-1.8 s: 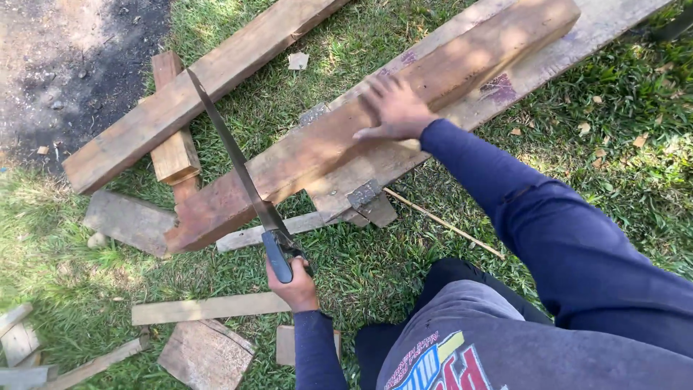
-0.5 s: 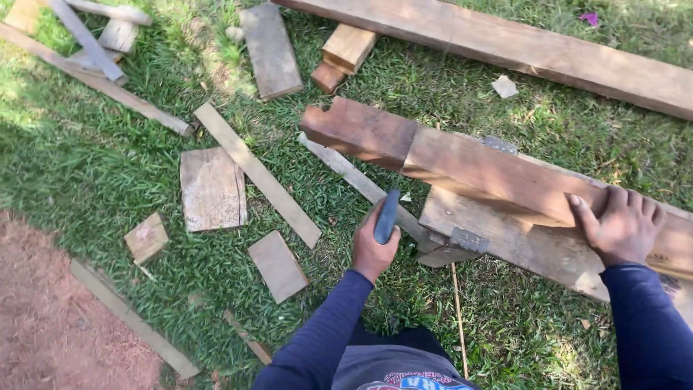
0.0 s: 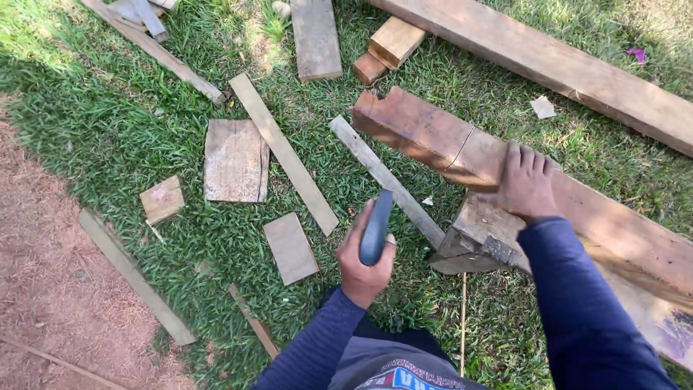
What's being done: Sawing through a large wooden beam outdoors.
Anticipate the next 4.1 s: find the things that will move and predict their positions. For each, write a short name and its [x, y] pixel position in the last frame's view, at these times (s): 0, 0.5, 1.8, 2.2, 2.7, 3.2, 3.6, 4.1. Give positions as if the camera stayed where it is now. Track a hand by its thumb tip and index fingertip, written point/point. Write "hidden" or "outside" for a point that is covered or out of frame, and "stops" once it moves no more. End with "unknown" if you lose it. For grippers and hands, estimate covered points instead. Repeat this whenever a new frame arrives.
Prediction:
hand saw with dark grey handle: [391, 173] [271, 173] [349, 158] [387, 162] [475, 163] [501, 172] [501, 178] [504, 169]
reddish wooden beam with notched end: [552, 200] [513, 172] [584, 181] [634, 194] [637, 200] [623, 205] [621, 204] [618, 206]
left hand: [392, 240]/[372, 203] [274, 230]/[255, 206] [331, 244]/[318, 212] [371, 263]/[354, 228] [446, 261]/[430, 224] [465, 261]/[456, 225] [466, 261]/[458, 224] [461, 246]/[456, 211]
right hand: [474, 203]/[519, 140] [496, 199]/[528, 149] [537, 204]/[572, 150] [545, 200]/[571, 143] [535, 195]/[567, 140] [518, 195]/[555, 140] [514, 194]/[554, 140] [520, 192]/[558, 142]

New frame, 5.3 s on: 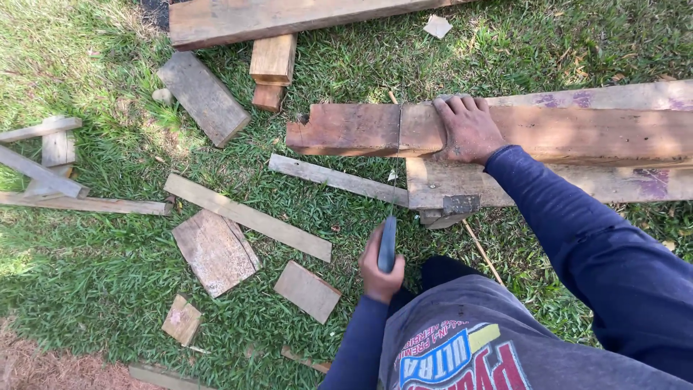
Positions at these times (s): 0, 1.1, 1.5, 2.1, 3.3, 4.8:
hand saw with dark grey handle: [396, 168] [408, 128] [400, 207] [404, 140] [401, 165] [415, 103]
reddish wooden beam with notched end: [514, 134] [529, 131] [522, 125] [520, 128] [524, 128] [521, 122]
left hand: [396, 253]/[381, 223] [409, 219]/[395, 189] [402, 296]/[386, 264] [412, 236]/[393, 206] [403, 260]/[389, 228] [420, 197]/[403, 172]
right hand: [436, 162]/[438, 100] [426, 156]/[435, 98] [426, 155]/[433, 98] [431, 156]/[432, 103] [425, 153]/[430, 98] [437, 149]/[433, 99]

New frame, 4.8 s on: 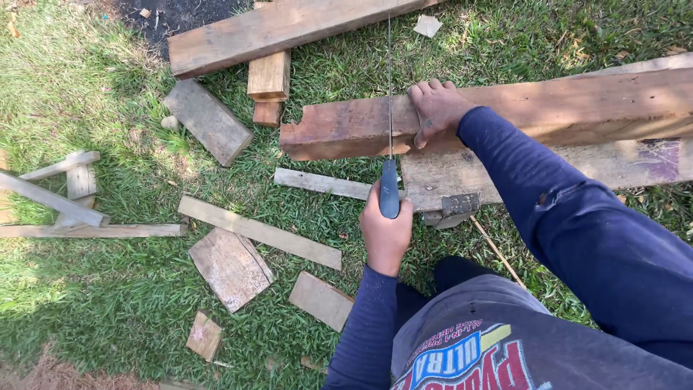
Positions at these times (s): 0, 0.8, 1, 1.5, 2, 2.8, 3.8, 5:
hand saw with dark grey handle: [390, 108] [389, 121] [388, 120] [396, 160] [391, 144] [388, 103] [394, 172] [387, 102]
left hand: [405, 201]/[387, 178] [396, 213]/[379, 189] [399, 216]/[381, 190] [419, 252]/[398, 224] [414, 235]/[393, 209] [408, 185]/[388, 163] [416, 274]/[391, 244] [404, 186]/[385, 163]

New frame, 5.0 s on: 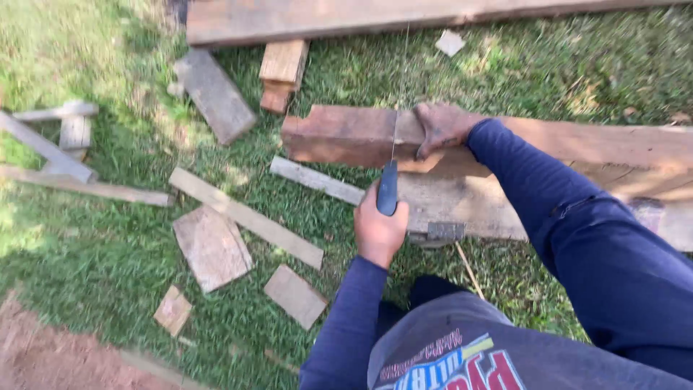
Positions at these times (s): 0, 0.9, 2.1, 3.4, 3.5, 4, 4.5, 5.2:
hand saw with dark grey handle: [398, 117] [396, 117] [392, 169] [398, 131] [396, 127] [398, 133] [399, 159] [400, 155]
left hand: [398, 200]/[385, 175] [397, 199]/[386, 177] [391, 263]/[374, 235] [415, 190]/[398, 174] [419, 190]/[401, 178] [416, 208]/[396, 180] [411, 245]/[392, 213] [402, 245]/[388, 213]

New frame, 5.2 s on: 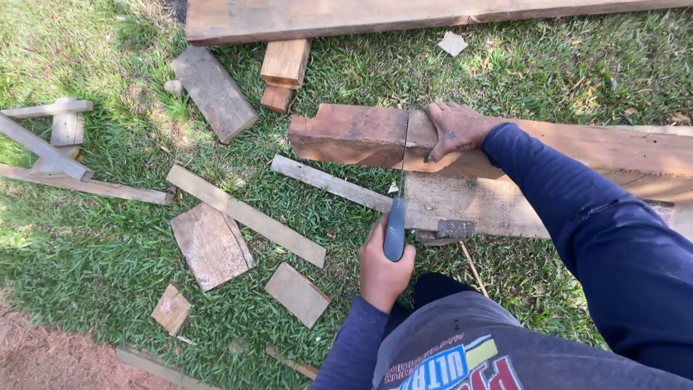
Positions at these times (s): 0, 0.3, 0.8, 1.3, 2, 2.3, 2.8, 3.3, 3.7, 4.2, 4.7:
hand saw with dark grey handle: [405, 154] [402, 175] [402, 169] [401, 157] [401, 180] [398, 196] [399, 185] [406, 138] [395, 218] [408, 135] [403, 186]
left hand: [407, 244]/[393, 212] [406, 261]/[391, 229] [403, 261]/[389, 229] [394, 247]/[385, 217] [399, 274]/[386, 244] [388, 290]/[379, 259] [393, 279]/[379, 249] [399, 231]/[390, 202] [388, 317]/[377, 282] [405, 235]/[389, 203] [398, 298]/[375, 258]
right hand: [434, 163]/[435, 120] [434, 175]/[433, 119] [430, 177]/[432, 118] [425, 179]/[426, 118] [411, 159]/[428, 106] [416, 163]/[429, 110] [418, 157]/[428, 104] [420, 160]/[429, 104] [419, 158]/[429, 104] [424, 162]/[429, 108] [425, 181]/[425, 153]

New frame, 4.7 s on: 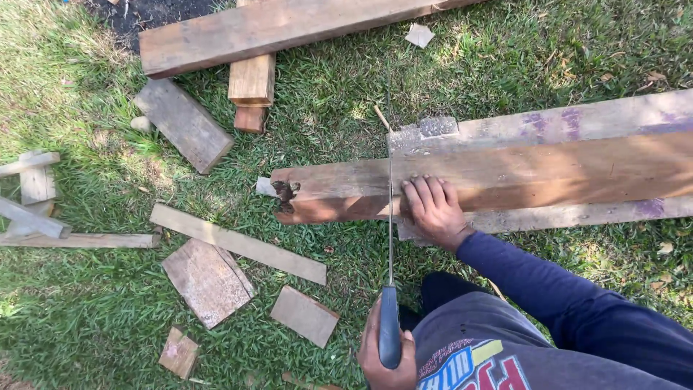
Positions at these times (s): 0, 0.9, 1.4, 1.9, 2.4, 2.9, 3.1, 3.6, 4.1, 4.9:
hand saw with dark grey handle: [391, 217] [316, 222] [372, 211] [349, 204] [362, 200] [363, 201] [370, 205] [380, 214] [386, 218] [391, 209]
reddish wooden beam with notched end: [507, 178] [504, 178] [501, 172] [506, 169] [502, 167] [504, 166] [502, 161] [500, 144] stops
left hand: [406, 336]/[375, 297] [336, 372]/[341, 355] [380, 343]/[347, 319] [367, 335]/[334, 315] [373, 328]/[344, 304] [375, 324]/[347, 302] [380, 326]/[353, 304] [396, 320]/[369, 296] [408, 320]/[383, 295] [403, 306]/[383, 273]
right hand: [413, 207]/[407, 180] [412, 215]/[410, 193] [398, 210]/[396, 173] [400, 204]/[407, 161] [394, 206]/[412, 144] [394, 208]/[392, 160] [412, 183]/[408, 139] [408, 186]/[405, 122] [406, 193]/[404, 120] [414, 178]/[412, 120]

